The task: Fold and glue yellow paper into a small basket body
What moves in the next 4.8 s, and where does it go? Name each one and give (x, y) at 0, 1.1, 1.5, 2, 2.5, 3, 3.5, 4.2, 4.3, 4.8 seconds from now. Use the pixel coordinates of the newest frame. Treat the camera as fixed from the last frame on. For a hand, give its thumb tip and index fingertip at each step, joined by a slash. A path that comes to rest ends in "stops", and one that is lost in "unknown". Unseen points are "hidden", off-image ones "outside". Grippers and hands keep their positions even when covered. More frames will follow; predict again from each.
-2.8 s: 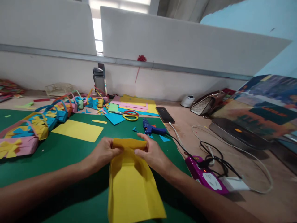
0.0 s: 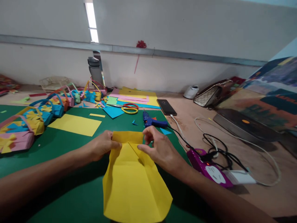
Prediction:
folded yellow paper sheet: (132, 178) (139, 178) (137, 178) (135, 179) (133, 179) (125, 181) (130, 184) (135, 189) (132, 189) (138, 194)
left hand: (125, 149)/(129, 144) (129, 149)/(134, 148) (129, 150)/(133, 147) (133, 147)/(131, 142) (134, 145)/(130, 139) (126, 152)/(129, 146) (123, 152)/(127, 147) (109, 154)/(123, 157) (114, 154)/(123, 157) (121, 156)/(121, 163)
right hand: (140, 144)/(143, 137) (139, 146)/(141, 151) (139, 145)/(141, 151) (139, 147)/(140, 153) (138, 148)/(140, 122) (139, 151)/(135, 154) (141, 151)/(138, 152) (147, 163)/(138, 161) (142, 163)/(137, 162) (143, 155)/(137, 158)

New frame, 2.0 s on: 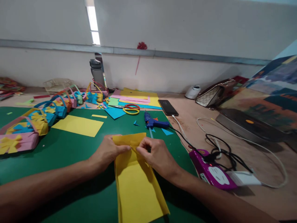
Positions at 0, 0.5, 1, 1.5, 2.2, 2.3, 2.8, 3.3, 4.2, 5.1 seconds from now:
folded yellow paper sheet: (137, 180) (135, 179) (128, 181) (132, 184) (137, 189) (134, 189) (140, 195) (133, 198) (134, 200) (136, 198)
left hand: (134, 148)/(133, 142) (136, 146)/(131, 140) (128, 153)/(131, 146) (125, 153)/(129, 148) (112, 154)/(125, 157) (116, 154)/(125, 158) (123, 157)/(123, 163) (126, 157)/(127, 163) (123, 158)/(122, 163) (125, 155)/(117, 157)
right hand: (141, 147)/(142, 153) (139, 149)/(142, 123) (140, 151)/(137, 155) (143, 152)/(140, 152) (149, 164)/(139, 162) (144, 163)/(139, 162) (145, 155)/(139, 158) (141, 156)/(143, 163) (142, 157)/(140, 162) (141, 154)/(149, 160)

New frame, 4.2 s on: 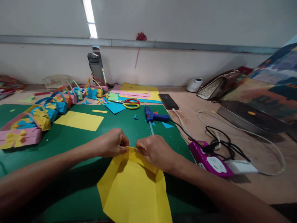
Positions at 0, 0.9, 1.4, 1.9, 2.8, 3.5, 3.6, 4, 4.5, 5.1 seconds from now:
folded yellow paper sheet: (135, 187) (137, 186) (155, 154) (135, 113) (143, 143) (142, 146) (142, 147) (144, 151) (140, 145) (139, 146)
left hand: (124, 150)/(123, 155) (126, 147)/(118, 149) (128, 150)/(132, 148) (118, 127)/(121, 121) (134, 140)/(137, 136) (132, 146)/(139, 148) (131, 146)/(140, 150) (133, 138)/(140, 148) (125, 127)/(131, 132) (130, 153)/(128, 159)
right hand: (142, 149)/(141, 154) (142, 146)/(149, 151) unknown

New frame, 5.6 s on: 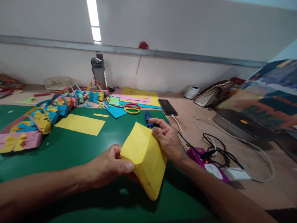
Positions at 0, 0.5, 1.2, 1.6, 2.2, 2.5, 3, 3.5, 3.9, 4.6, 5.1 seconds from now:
folded yellow paper sheet: (145, 159) (145, 162) (134, 141) (131, 141) (141, 159) (130, 141) (134, 145) (136, 148) (138, 154) (143, 161) (141, 158)
left hand: (135, 168)/(143, 163) (139, 177)/(147, 169) (126, 159)/(125, 166) (125, 167)/(124, 169) (123, 166)/(127, 164) (123, 166)/(126, 167) (126, 170)/(126, 170) (127, 171)/(126, 176) (137, 178)/(132, 185) (140, 185)/(141, 187) (141, 177)/(140, 178)
right hand: (151, 126)/(149, 121) (149, 127)/(148, 123) (154, 127)/(145, 136) (146, 132)/(146, 130) (144, 142)/(142, 129) (146, 143)/(144, 129) (148, 168)/(142, 179) (147, 158)/(145, 170) (141, 142)/(144, 148) (142, 140)/(143, 145) (145, 136)/(146, 142)

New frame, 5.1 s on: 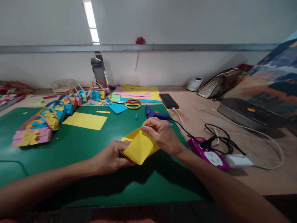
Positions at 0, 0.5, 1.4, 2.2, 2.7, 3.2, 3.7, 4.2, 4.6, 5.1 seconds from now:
folded yellow paper sheet: (139, 145) (139, 143) (136, 140) (136, 140) (137, 145) (136, 141) (131, 142) (127, 142) (131, 148) (132, 150)
left hand: (139, 162)/(138, 163) (138, 159)/(138, 160) (125, 155)/(129, 159) (123, 156)/(126, 161) (125, 158)/(127, 164) (130, 172)/(135, 168) (126, 158)/(130, 161) (128, 140)/(131, 142) (126, 148)/(134, 141) (122, 150)/(130, 142)
right hand: (143, 126)/(144, 131) (144, 124)/(146, 129) (144, 127)/(145, 132) (144, 127)/(145, 132) (141, 131)/(141, 132) (143, 162)/(141, 170) (142, 145)/(139, 151) (144, 128)/(144, 125) (144, 126)/(143, 129) (147, 126)/(146, 129)

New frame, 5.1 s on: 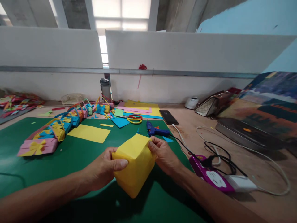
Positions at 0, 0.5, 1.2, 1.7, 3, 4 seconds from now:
folded yellow paper sheet: (135, 164) (134, 167) (136, 173) (137, 170) (127, 148) (124, 148)
left hand: (126, 163)/(133, 156) (129, 166)/(140, 158) (136, 174)/(145, 166) (142, 166)/(146, 164) (127, 166)/(123, 172) (123, 172)/(124, 179)
right hand: (148, 141)/(147, 145) (145, 144)/(144, 146) (140, 145)/(141, 149) (140, 143)/(140, 146) (135, 168)/(135, 165) (139, 165)/(133, 168)

